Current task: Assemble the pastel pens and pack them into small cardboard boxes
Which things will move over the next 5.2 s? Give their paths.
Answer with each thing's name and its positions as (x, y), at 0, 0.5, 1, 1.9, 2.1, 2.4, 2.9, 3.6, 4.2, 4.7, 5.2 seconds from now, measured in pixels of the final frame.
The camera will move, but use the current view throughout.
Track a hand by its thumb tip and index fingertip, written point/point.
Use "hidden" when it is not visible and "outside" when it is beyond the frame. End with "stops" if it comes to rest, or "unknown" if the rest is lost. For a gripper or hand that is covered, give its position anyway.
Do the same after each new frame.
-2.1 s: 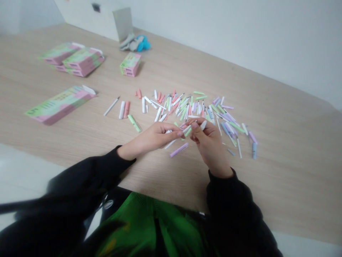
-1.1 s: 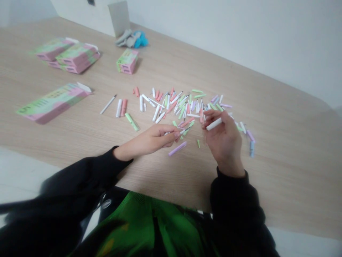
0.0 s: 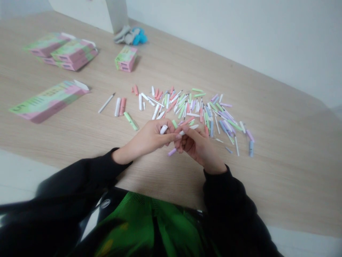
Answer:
white pen with refill: (188, 131) (175, 138) (176, 139) (212, 130) (209, 131) (205, 132) (198, 129) (193, 132) stops
white pen rear barrel: (164, 129) (152, 122) (158, 124) (171, 133) (175, 134) (178, 137) (178, 136) (177, 133) (181, 134) stops
left hand: (184, 136)/(171, 138) (156, 109)/(156, 124) (155, 104)/(161, 125) (178, 139)/(178, 143) (176, 140)/(176, 146) (177, 143)/(173, 151) (179, 140)/(180, 145) (179, 139)/(182, 142) (179, 138)/(182, 144) (181, 141)/(177, 151) (181, 139)/(181, 147)
right hand: (182, 126)/(177, 139) (170, 132)/(160, 141) (168, 133)/(159, 142) (201, 124)/(195, 134) (199, 126)/(194, 136) (194, 129)/(190, 139) (191, 124)/(193, 131) (207, 118)/(190, 132) (193, 122)/(191, 134) (191, 127)/(188, 137) (192, 127)/(190, 136)

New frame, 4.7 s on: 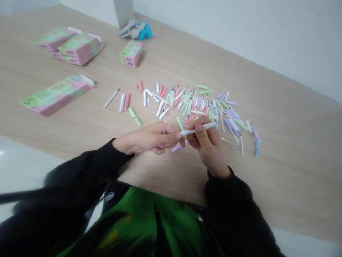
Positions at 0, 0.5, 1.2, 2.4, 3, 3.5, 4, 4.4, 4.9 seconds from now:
white pen with refill: (198, 129) (200, 128) (190, 130) (188, 128) (189, 125) (194, 125) (194, 125) (192, 125) (185, 133)
white pen rear barrel: (186, 133) (187, 132) (178, 135) (175, 132) (175, 127) (184, 129) (184, 127) (182, 128) (170, 140)
left hand: (186, 137)/(181, 148) (186, 136)/(185, 144) (184, 132)/(181, 143) (182, 127)/(177, 137) (183, 127)/(178, 129) (184, 134)/(183, 140) (184, 128)/(179, 138) (184, 127)/(177, 140) (182, 130)/(180, 146)
right hand: (196, 123)/(193, 134) (198, 123)/(195, 133) (191, 124)/(188, 130) (189, 121)/(189, 128) (191, 118)/(188, 126) (195, 117)/(191, 125) (196, 117)/(192, 124) (195, 119)/(190, 125) (194, 122)/(190, 129)

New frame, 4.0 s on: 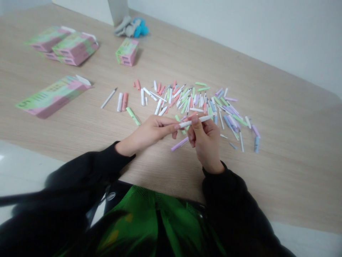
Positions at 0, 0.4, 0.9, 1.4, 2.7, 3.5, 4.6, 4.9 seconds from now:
white pen with refill: (192, 122) (191, 123) (183, 131) (186, 129) (206, 119) hidden hidden hidden
white pen rear barrel: (183, 125) (180, 126) (169, 139) (173, 137) (188, 124) hidden hidden hidden
pink and green pen box: (53, 96) (53, 96) (53, 96) (53, 96) (53, 96) (103, 108) (130, 138) (131, 139)
left hand: (182, 126)/(178, 137) (182, 125)/(176, 138) (180, 128)/(179, 144) (183, 126)/(183, 145) (135, 97)/(133, 86) (104, 129)/(92, 100) (131, 153)/(118, 122) (133, 153)/(122, 123)
right hand: (194, 114)/(190, 122) (192, 116)/(188, 123) (192, 120)/(188, 127) (194, 117)/(189, 125) (219, 106)/(210, 114) unknown

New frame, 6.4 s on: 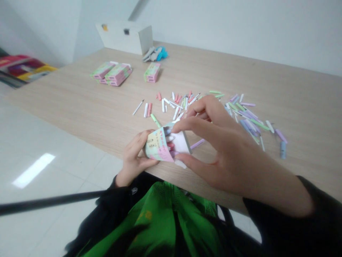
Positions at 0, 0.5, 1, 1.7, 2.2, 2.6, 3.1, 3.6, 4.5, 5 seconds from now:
pink and green pen box: (162, 145) (161, 147) (161, 146) (166, 145) (201, 149) (205, 156) (202, 157) (200, 155) (200, 150) (198, 152)
left hand: (163, 156)/(155, 134) (162, 158)/(154, 135) (160, 160)/(152, 136) (175, 161)/(156, 139) (195, 158)/(187, 133) (189, 150)/(198, 143) (189, 149)/(194, 143) (202, 159)/(197, 133) (207, 160)/(199, 132) (202, 161)/(201, 143)
right hand: (181, 147)/(173, 139) (182, 150)/(175, 146) (185, 155)/(174, 154) (187, 168)/(192, 129) (204, 156)/(219, 146) (213, 154)/(208, 145) (207, 153)/(200, 140) (207, 144)/(199, 139) (208, 144)/(202, 145) (203, 157)/(205, 151)

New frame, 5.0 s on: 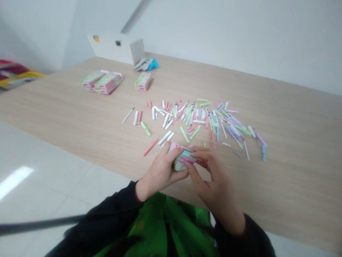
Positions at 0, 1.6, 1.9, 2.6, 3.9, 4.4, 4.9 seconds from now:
pink and green pen box: (183, 158) (147, 79) (153, 84) stops
pink and green pen box: (108, 81) (108, 81) (108, 81) (108, 81) (62, 109) (88, 114) (90, 107)
left hand: (188, 167)/(185, 149) (109, 107)/(112, 111) (110, 109)/(114, 114) (105, 105)/(111, 108) (60, 118)/(54, 113) (87, 121)/(82, 116) (92, 110)/(82, 104)
right hand: (188, 163)/(189, 157) (145, 64)/(148, 60) (150, 73)/(153, 72) (139, 81)/(140, 76) unknown

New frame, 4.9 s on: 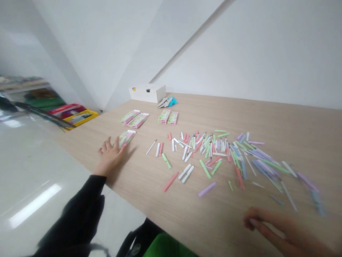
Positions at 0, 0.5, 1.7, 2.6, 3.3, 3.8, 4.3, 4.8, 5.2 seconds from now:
short white pen part: (173, 145) (174, 143) (141, 151) (142, 154) (150, 155) (151, 156) stops
thin white pen refill: (152, 146) (152, 146) (152, 146) (150, 148) (159, 148) stops
left hand: (126, 143)/(119, 138) (176, 143)/(170, 145) (142, 154)/(141, 156) (143, 153)/(138, 159) (152, 159)/(147, 152) (151, 158)/(146, 153) unknown

